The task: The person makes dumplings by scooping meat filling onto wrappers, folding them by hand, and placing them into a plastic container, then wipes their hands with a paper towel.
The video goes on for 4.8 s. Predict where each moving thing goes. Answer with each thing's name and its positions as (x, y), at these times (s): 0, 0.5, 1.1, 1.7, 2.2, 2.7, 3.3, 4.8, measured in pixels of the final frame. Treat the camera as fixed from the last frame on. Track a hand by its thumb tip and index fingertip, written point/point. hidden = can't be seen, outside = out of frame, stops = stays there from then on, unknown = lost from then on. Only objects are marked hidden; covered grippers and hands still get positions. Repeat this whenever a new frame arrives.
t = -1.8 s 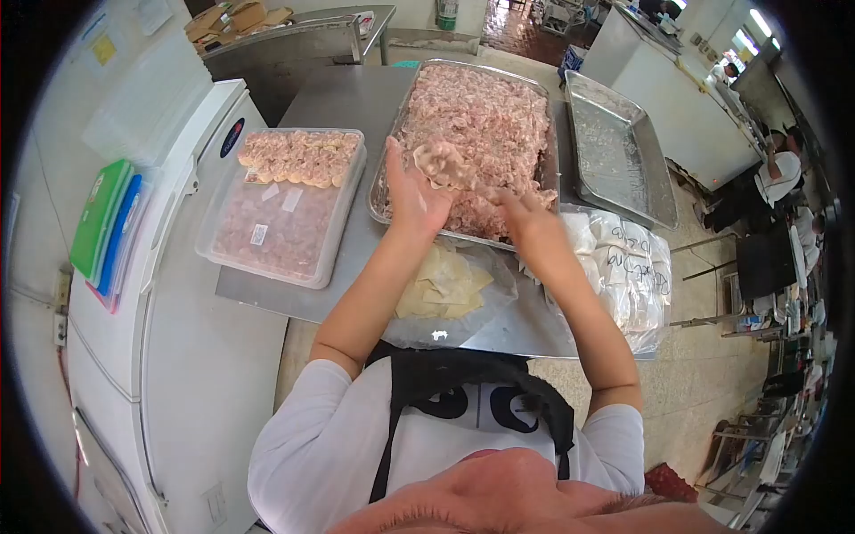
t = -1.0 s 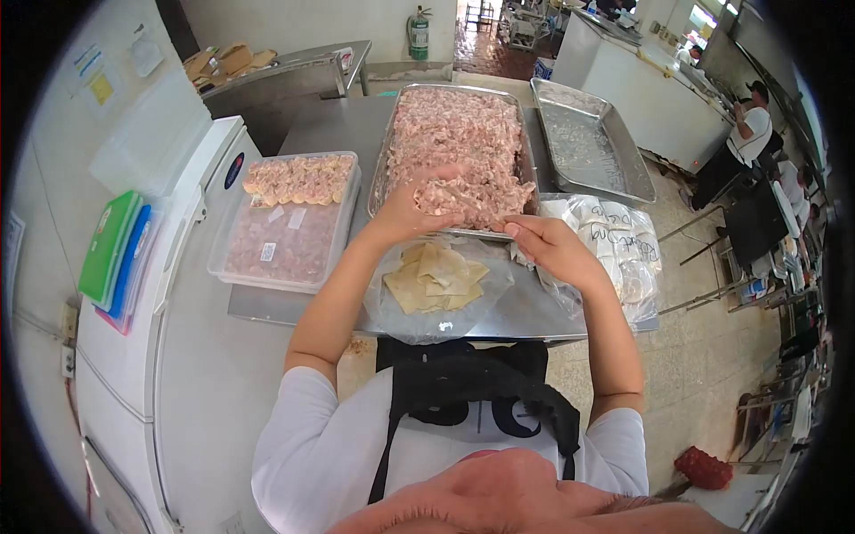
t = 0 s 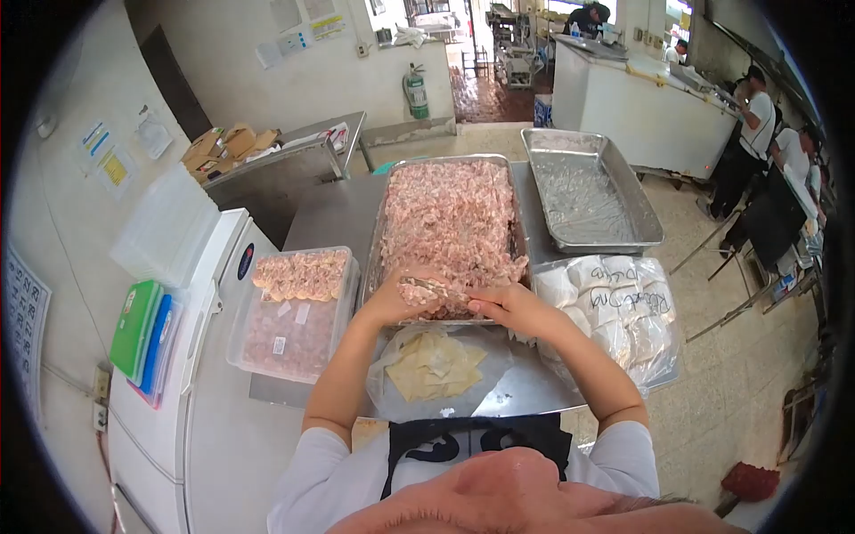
flat filling spreader: (448, 291) (469, 265) (462, 283) (461, 284) (440, 281) (476, 259) (468, 267) (468, 309)
dumpling wrapper with filling: (419, 291) (415, 270) (414, 276) (413, 281) (391, 274) (243, 305) (268, 294) (272, 295)
left hand: (437, 304)/(445, 276) (428, 276)/(420, 252) (432, 285)/(425, 270) (427, 296)/(425, 272) (413, 279)/(400, 262) (249, 305)/(236, 288) (269, 288)/(247, 261) (411, 348)/(410, 343)
right hand: (475, 304)/(470, 294) (497, 276)/(499, 267) (489, 298)/(490, 280) (486, 294)/(483, 283) (465, 293)/(464, 282) (489, 279)/(479, 278) (482, 290)/(476, 278) (474, 309)/(480, 309)

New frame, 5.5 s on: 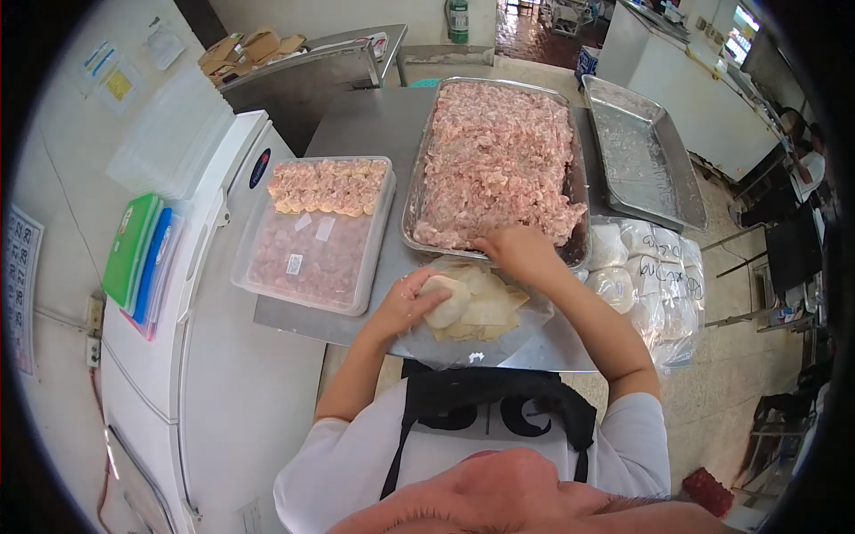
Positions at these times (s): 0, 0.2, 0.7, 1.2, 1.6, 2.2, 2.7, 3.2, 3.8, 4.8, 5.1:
flat filling spreader: (476, 243) (502, 207) (527, 219) (535, 193) (508, 232) (542, 210) (512, 225) (516, 213) (527, 185) (568, 228) (564, 266)
dumpling wrapper with filling: (444, 299) (472, 247) (495, 200) (489, 187) (479, 224) (498, 213) (463, 213) (377, 186) (269, 200) (275, 201) (276, 210)
left hand: (441, 288)/(448, 279) (458, 237)/(469, 230) (436, 167)/(476, 161) (447, 165)/(459, 156) (479, 242)/(489, 213) (495, 225)/(485, 191) (471, 229)/(466, 196) (396, 201)/(375, 171) (270, 203)/(250, 176) (294, 210)/(277, 179) (351, 214)/(346, 195)
right hand: (483, 239)/(495, 244) (520, 213)/(516, 224) (557, 245)/(554, 231) (565, 219)/(559, 216) (539, 248)/(530, 238) (580, 236)/(577, 224) (546, 245)/(545, 228) (529, 234)/(522, 226) (551, 222)/(536, 218) (606, 226)/(611, 225) (587, 259)/(597, 259)

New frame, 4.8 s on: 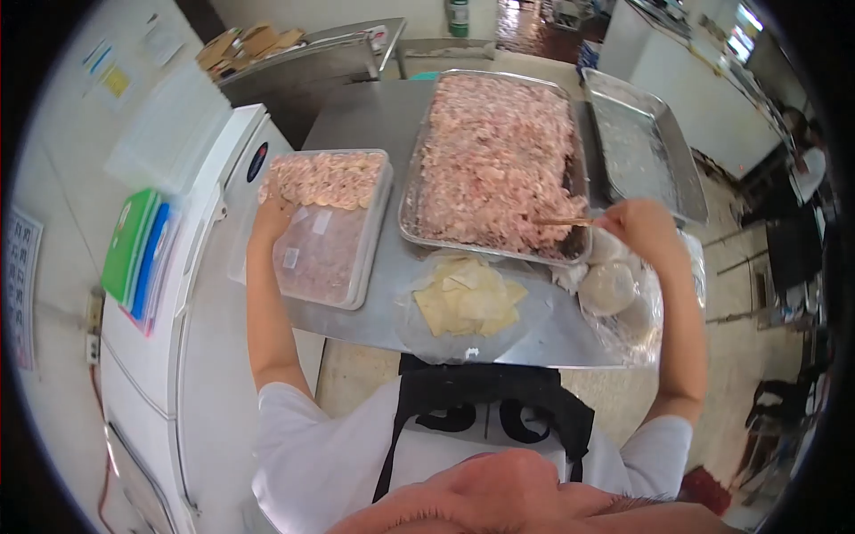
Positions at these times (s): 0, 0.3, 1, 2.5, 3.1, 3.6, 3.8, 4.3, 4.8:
flat filling spreader: (568, 222) (563, 260) (578, 213) (526, 246) (537, 245) (527, 214) (541, 209) (531, 211) (522, 204)
dumpling wrapper with filling: hidden hidden (484, 283) (460, 275) (450, 290) (497, 259) (514, 239) (505, 242) (511, 237)
left hand: (290, 203)/(273, 173) (347, 207)/(342, 188) (472, 284)/(475, 275) (450, 285)/(444, 265) (448, 303)/(441, 295) (485, 248)/(484, 250) (506, 229)/(508, 229) (494, 221)/(505, 219) (476, 211)/(475, 200)
right hand: (606, 220)/(612, 218) (587, 253)/(597, 253) (582, 234)/(588, 234) (534, 245)/(547, 247) (547, 243)/(558, 250) (540, 227)/(538, 235) (536, 228)/(534, 235) (526, 230)/(522, 236) (513, 227)/(518, 234)

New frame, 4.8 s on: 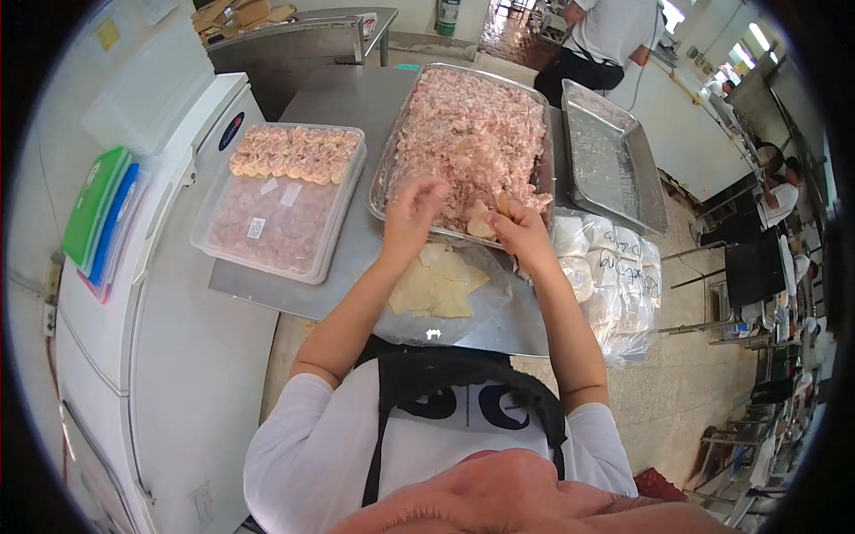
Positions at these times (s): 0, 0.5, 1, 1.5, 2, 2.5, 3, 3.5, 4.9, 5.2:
flat filling spreader: (494, 191) (490, 187) (491, 189) (481, 189) (476, 169) (483, 204) (515, 197) (496, 183) (479, 185) (504, 188)
dumpling wrapper with filling: (481, 220) (470, 211) (436, 190) (420, 172) (413, 154) (445, 185) (452, 167) (439, 169) (435, 170) (290, 163)
left hand: (450, 193)/(449, 182) (459, 200)/(474, 191) (405, 171)/(432, 161) (377, 147)/(423, 141) (381, 127)/(412, 127) (459, 208)/(471, 177) (470, 188)/(458, 159) (459, 187)/(453, 159) (457, 188)/(449, 155) (301, 178)/(290, 153)
right hand: (484, 211)/(488, 218) (480, 203)/(478, 208) (495, 212)/(494, 212) (510, 213)/(509, 195) (504, 194)/(503, 181) (510, 219)/(504, 207) (552, 211)/(552, 203) (525, 200)/(523, 187) (512, 203)/(512, 189) (516, 207)/(506, 206)

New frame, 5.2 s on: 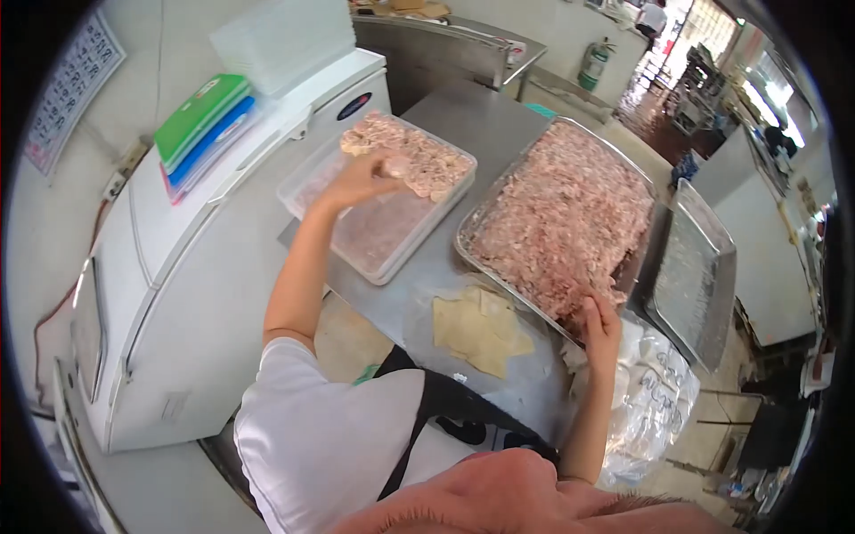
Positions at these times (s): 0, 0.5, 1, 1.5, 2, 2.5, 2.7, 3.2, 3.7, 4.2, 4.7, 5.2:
flat filling spreader: (585, 274) (601, 260) (606, 258) (590, 290) (596, 336) (577, 331) (572, 328) (577, 308) (573, 270) (562, 270) (547, 288) (577, 291)
dumpling wrapper with filling: (397, 166) (422, 205) stops
dumpling wrapper with filling: hidden hidden hidden hidden (497, 328) (505, 298) (497, 301) (509, 277) (527, 233) (521, 225) (524, 264) (527, 251)
left hand: (402, 185)/(401, 155) (421, 217)/(422, 169) (417, 206)/(431, 160) (414, 190)/(434, 150) (505, 337)/(514, 326) (501, 283)/(505, 289) (488, 277)/(498, 280) (509, 274)/(522, 267) (498, 187)/(542, 198) (508, 181)/(537, 195) (520, 289)/(541, 259) (533, 281)/(535, 228)
right hand: (588, 297)/(580, 292) (602, 295)/(585, 291) (601, 297)/(585, 290) (623, 299)/(626, 288) (612, 342)/(629, 352) (590, 331)/(604, 341) (581, 333)/(590, 341) (590, 322)/(589, 326) (590, 299)/(597, 286) (582, 300)/(589, 287) (561, 311)/(563, 296) (594, 316)/(601, 304)

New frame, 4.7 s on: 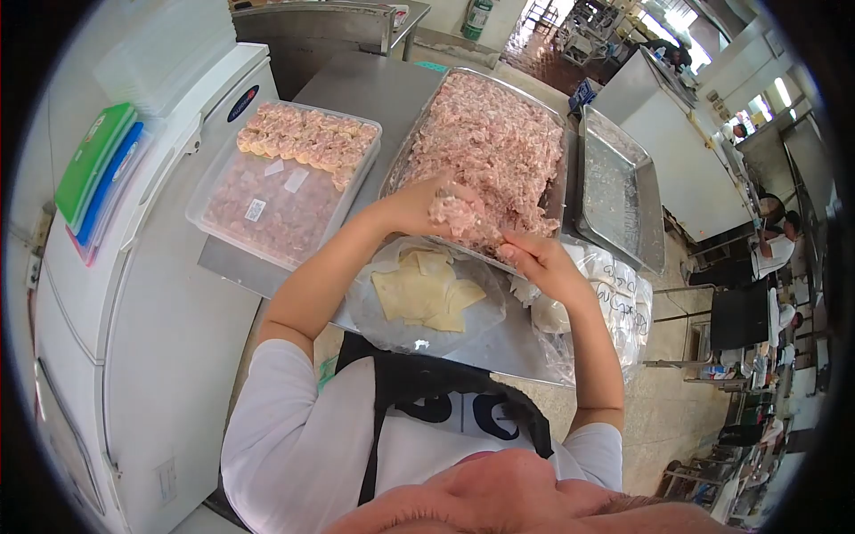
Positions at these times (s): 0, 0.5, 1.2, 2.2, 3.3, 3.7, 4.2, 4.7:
flat filling spreader: (486, 231) (512, 228) (491, 217) (498, 228) (531, 200) (527, 231) (538, 266) (545, 265)
dumpling wrapper with filling: (456, 214) (456, 201) (446, 198) (447, 204) (328, 170) stops
left hand: (459, 239)/(471, 205) (471, 228)/(457, 177) (453, 224)/(451, 187) (460, 231)/(453, 195) (332, 176)/(330, 127) (409, 241)/(421, 218) (474, 295)/(479, 282) (435, 277)/(429, 265)
right hand: (507, 249)/(503, 235) (535, 247)/(538, 234) (513, 233)/(511, 213) (525, 251)/(524, 233) (534, 238)/(524, 230) (561, 249)/(562, 241) (551, 268)/(570, 275) (560, 266)/(565, 267)

